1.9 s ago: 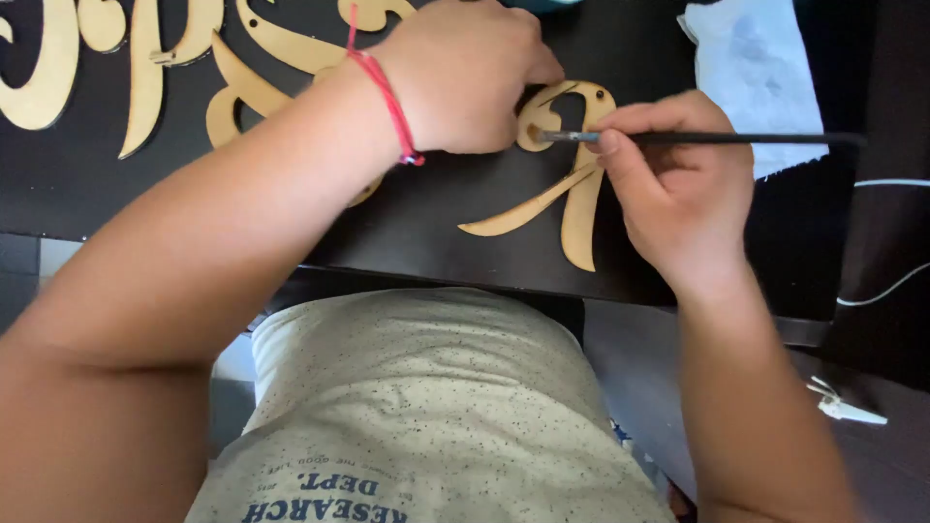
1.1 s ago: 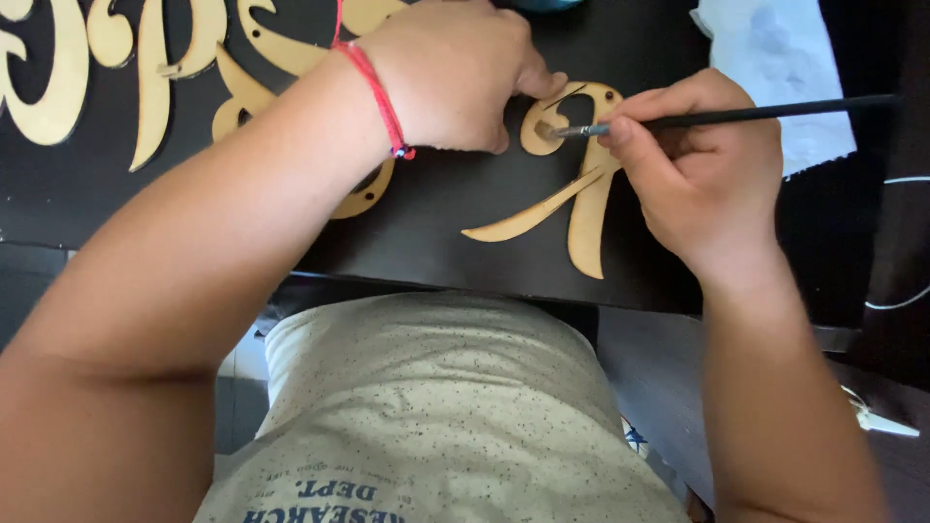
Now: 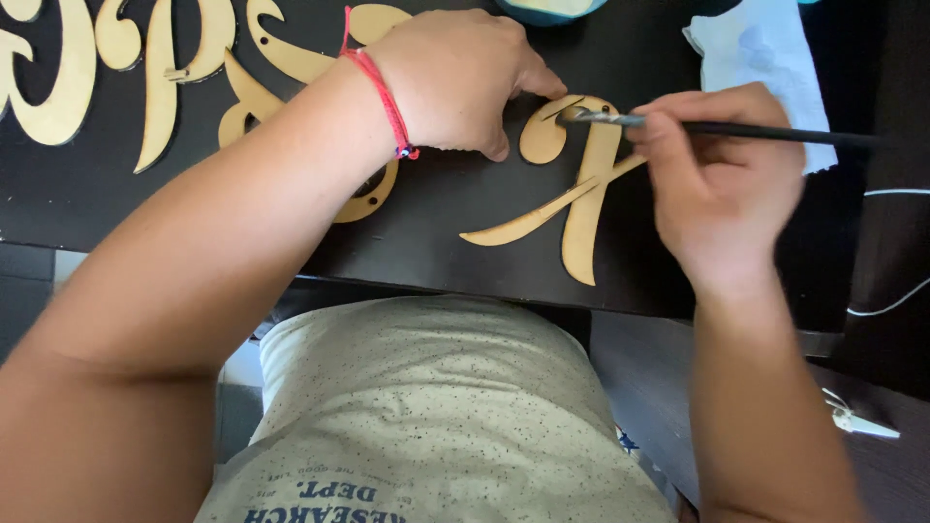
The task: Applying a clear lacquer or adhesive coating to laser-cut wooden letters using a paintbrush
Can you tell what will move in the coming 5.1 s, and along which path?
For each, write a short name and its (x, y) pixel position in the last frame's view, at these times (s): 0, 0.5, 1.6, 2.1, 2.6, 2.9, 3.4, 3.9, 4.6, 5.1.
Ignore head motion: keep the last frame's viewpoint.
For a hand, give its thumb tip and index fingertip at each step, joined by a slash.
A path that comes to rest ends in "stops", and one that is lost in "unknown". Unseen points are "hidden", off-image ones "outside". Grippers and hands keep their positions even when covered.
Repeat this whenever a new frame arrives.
wooden script letter with crossbar and curl: (593, 180) (591, 191) (552, 216) (568, 225) (558, 237) (556, 244) stops
black-handled paintbrush: (715, 128) (713, 114) (721, 170) (722, 232) (777, 195) (766, 212) (782, 239) (768, 216) (769, 229) (778, 290)
left hand: (498, 150)/(559, 112) (472, 143)/(493, 128) (431, 173)/(449, 137) (493, 268)/(487, 224) (494, 218)/(492, 226) (491, 220)/(497, 225) (470, 194)/(462, 240) (442, 201)/(449, 248) (453, 198)/(452, 245) (443, 200)/(453, 248)
right hand: (652, 109)/(667, 113) (645, 101)/(644, 104) (709, 164)/(720, 159) (700, 220)/(709, 224) (751, 181)/(785, 181) (699, 194)/(724, 203) (724, 223)/(746, 228) (669, 195)/(697, 194) (688, 215)/(709, 214) (708, 258)/(733, 265)

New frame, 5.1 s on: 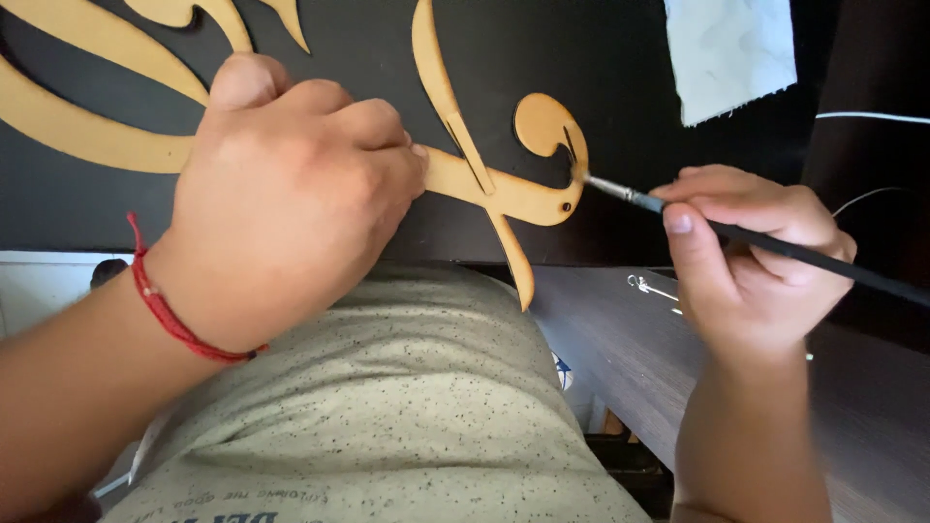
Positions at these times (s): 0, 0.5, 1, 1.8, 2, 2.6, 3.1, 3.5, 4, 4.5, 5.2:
wooden script letter with crossbar and curl: (498, 192) (498, 191) (498, 191) (460, 209) (444, 208) (470, 183) (504, 200) (503, 199) (491, 198) (471, 199) (474, 199)
black-handled paintbrush: (748, 237) (747, 243) (778, 152) (791, 296) (807, 303) (752, 277) (758, 209) (751, 243) (787, 135) (753, 157) (712, 183)
left hand: (338, 134)/(359, 201) (342, 133)/(354, 206) (404, 164)/(386, 155) (371, 200)/(367, 179) (352, 201)/(337, 189) (377, 190)/(373, 193) (414, 185)/(411, 198) (412, 184)/(402, 196) (408, 189)/(398, 194) (389, 191)/(386, 195) (394, 190)/(381, 203)
right hand: (671, 200)/(699, 209) (645, 183)/(655, 199) (764, 146)/(790, 134) (788, 300)/(812, 293) (768, 287)/(789, 279) (714, 244)/(735, 256) (682, 156)/(698, 170) (681, 197)/(695, 203) (711, 98)/(728, 97) unknown

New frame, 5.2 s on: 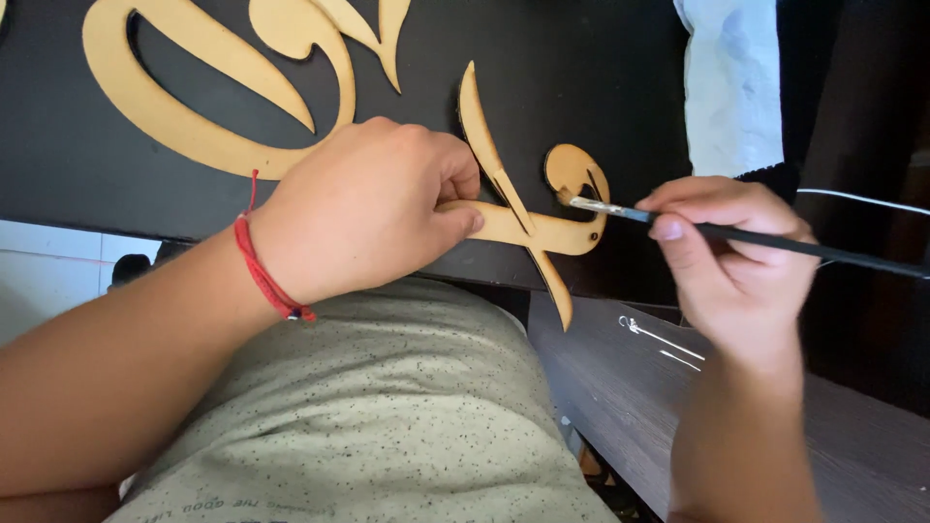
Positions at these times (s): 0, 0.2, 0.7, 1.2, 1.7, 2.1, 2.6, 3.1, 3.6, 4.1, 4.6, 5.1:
wooden script letter with crossbar and curl: (532, 230) (533, 227) (534, 227) (534, 226) (532, 228) (532, 223) (535, 224) (537, 222) (555, 209) (549, 213) (540, 211) (540, 209)
black-handled paintbrush: (741, 235) (731, 224) (744, 211) (741, 195) (742, 198) outside outside outside (878, 132) (810, 17) outside outside
left hand: (462, 214)/(448, 225) (471, 213)/(448, 221) (470, 215)/(452, 221) (470, 214)/(447, 221) (471, 216)/(449, 221) (473, 228)/(452, 217) (465, 229)/(453, 215) (468, 226)/(453, 215) (489, 241)/(475, 204) (492, 243)/(472, 210) (489, 240)/(466, 213) (490, 239)/(466, 216)
right hand: (658, 220)/(668, 215) (639, 201)/(645, 195) (660, 200)/(670, 192) (648, 183)/(658, 177) (652, 189)/(663, 187) outside outside outside (881, 109)/(881, 111) outside outside outside

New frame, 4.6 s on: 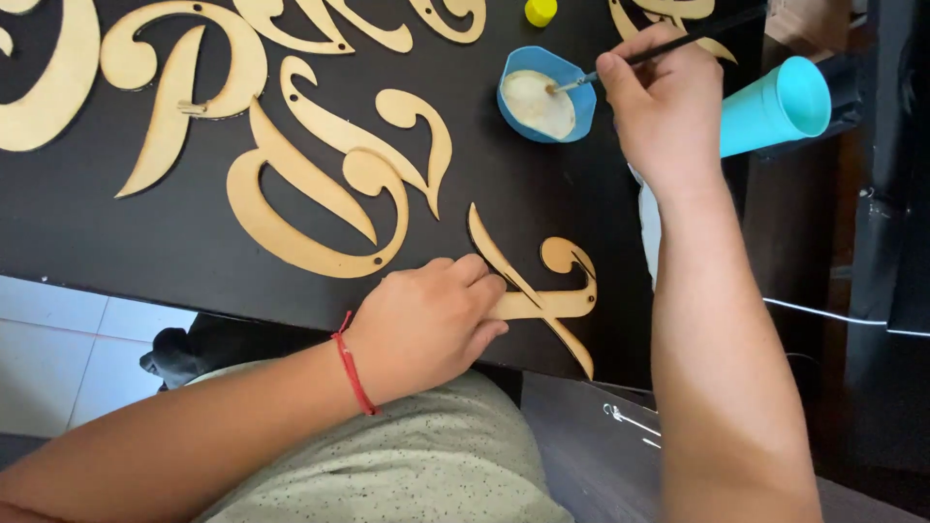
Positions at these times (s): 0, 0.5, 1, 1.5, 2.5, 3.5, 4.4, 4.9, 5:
wooden script letter with crossbar and curl: (541, 305) (541, 303) (541, 308) (552, 303) (560, 285) (594, 285) (623, 300) (592, 292) (589, 295)
black-handled paintbrush: (657, 52) (676, 82) (768, 189) (697, 374) (670, 402) outside outside outside outside
left hand: (500, 326)/(483, 304) (501, 325)/(482, 306) (488, 317)/(479, 310) (492, 310)/(494, 302) (496, 311)/(499, 289) (511, 372)/(471, 360) (536, 390)/(492, 393) (511, 360)/(467, 381) (511, 360)/(467, 385)
right hand: (605, 53)/(609, 64) (619, 76)/(625, 100) (760, 163)/(745, 183) (668, 354)/(675, 352) (636, 358)/(647, 358) (746, 517)/outside outside outside outside/(788, 514)

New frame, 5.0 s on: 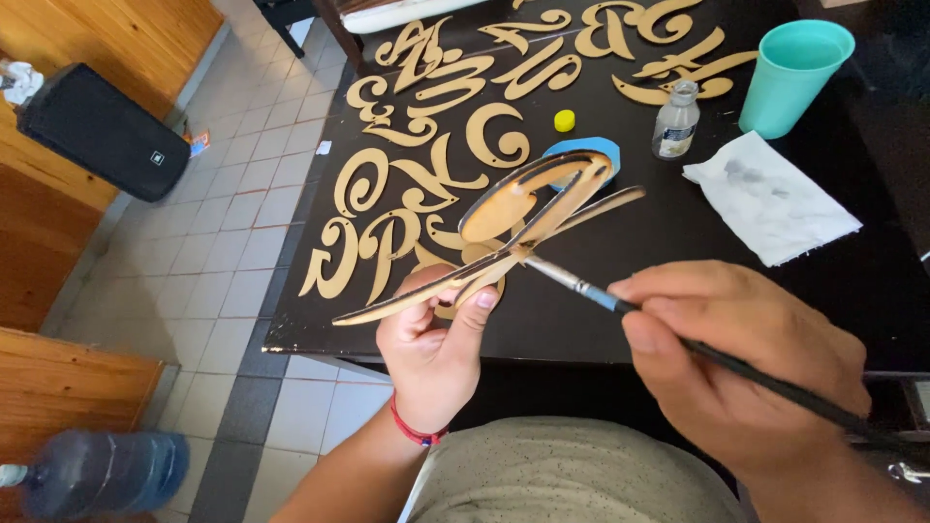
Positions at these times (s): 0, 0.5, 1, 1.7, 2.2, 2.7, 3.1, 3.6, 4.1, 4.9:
black-handled paintbrush: (715, 356) (762, 352) (780, 343) (805, 294) (792, 303) (765, 326) (756, 332) (792, 298) (691, 361) (765, 355)
left hand: (485, 292)/(464, 308) (481, 299)/(468, 290) (477, 305)/(463, 294) (476, 309)/(466, 293) (478, 309)/(466, 292) (484, 312)/(474, 294) (483, 311)/(473, 296) (484, 311)/(470, 300) (479, 301)/(464, 311) (475, 297)/(461, 279)
right hand: (643, 303)/(640, 313) (658, 298)/(692, 299) (691, 313)/(725, 305) (729, 284)/(765, 273) (708, 296)/(740, 279) (694, 301)/(716, 278) (688, 299)/(714, 286) (736, 301)/(783, 287) (623, 317)/(662, 314) (676, 302)/(729, 304)

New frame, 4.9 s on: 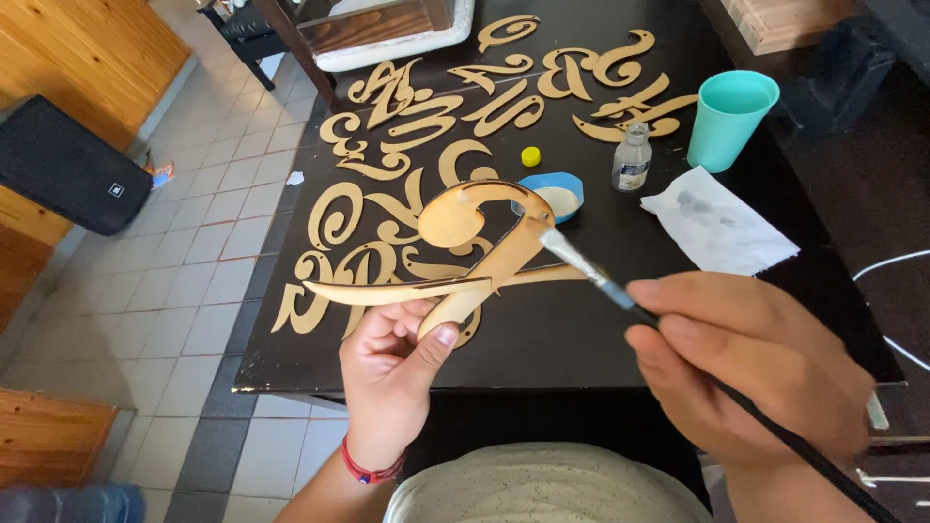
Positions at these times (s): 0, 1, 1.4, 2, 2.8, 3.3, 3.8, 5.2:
wooden script letter with crossbar and curl: (490, 273) (499, 267) (500, 269) (493, 271) (461, 275) (458, 279) (458, 284) (474, 273)
black-handled paintbrush: (712, 378) (616, 375) (676, 340) (723, 329) (637, 364) (710, 309) (709, 239) (674, 327)
left hand: (449, 330)/(435, 313) (462, 329)/(445, 310) (457, 329)/(441, 309) (452, 326)/(440, 315) (436, 315)/(430, 317) (431, 319)/(422, 319) (430, 322)/(420, 325) (436, 327)/(424, 319)
right hand: (633, 331)/(678, 332) (549, 322)/(581, 323) (604, 270)/(629, 285) (661, 283)/(687, 292) (571, 309)/(601, 313) (670, 311)/(685, 280) (680, 207)/(701, 226) (602, 281)/(632, 289)

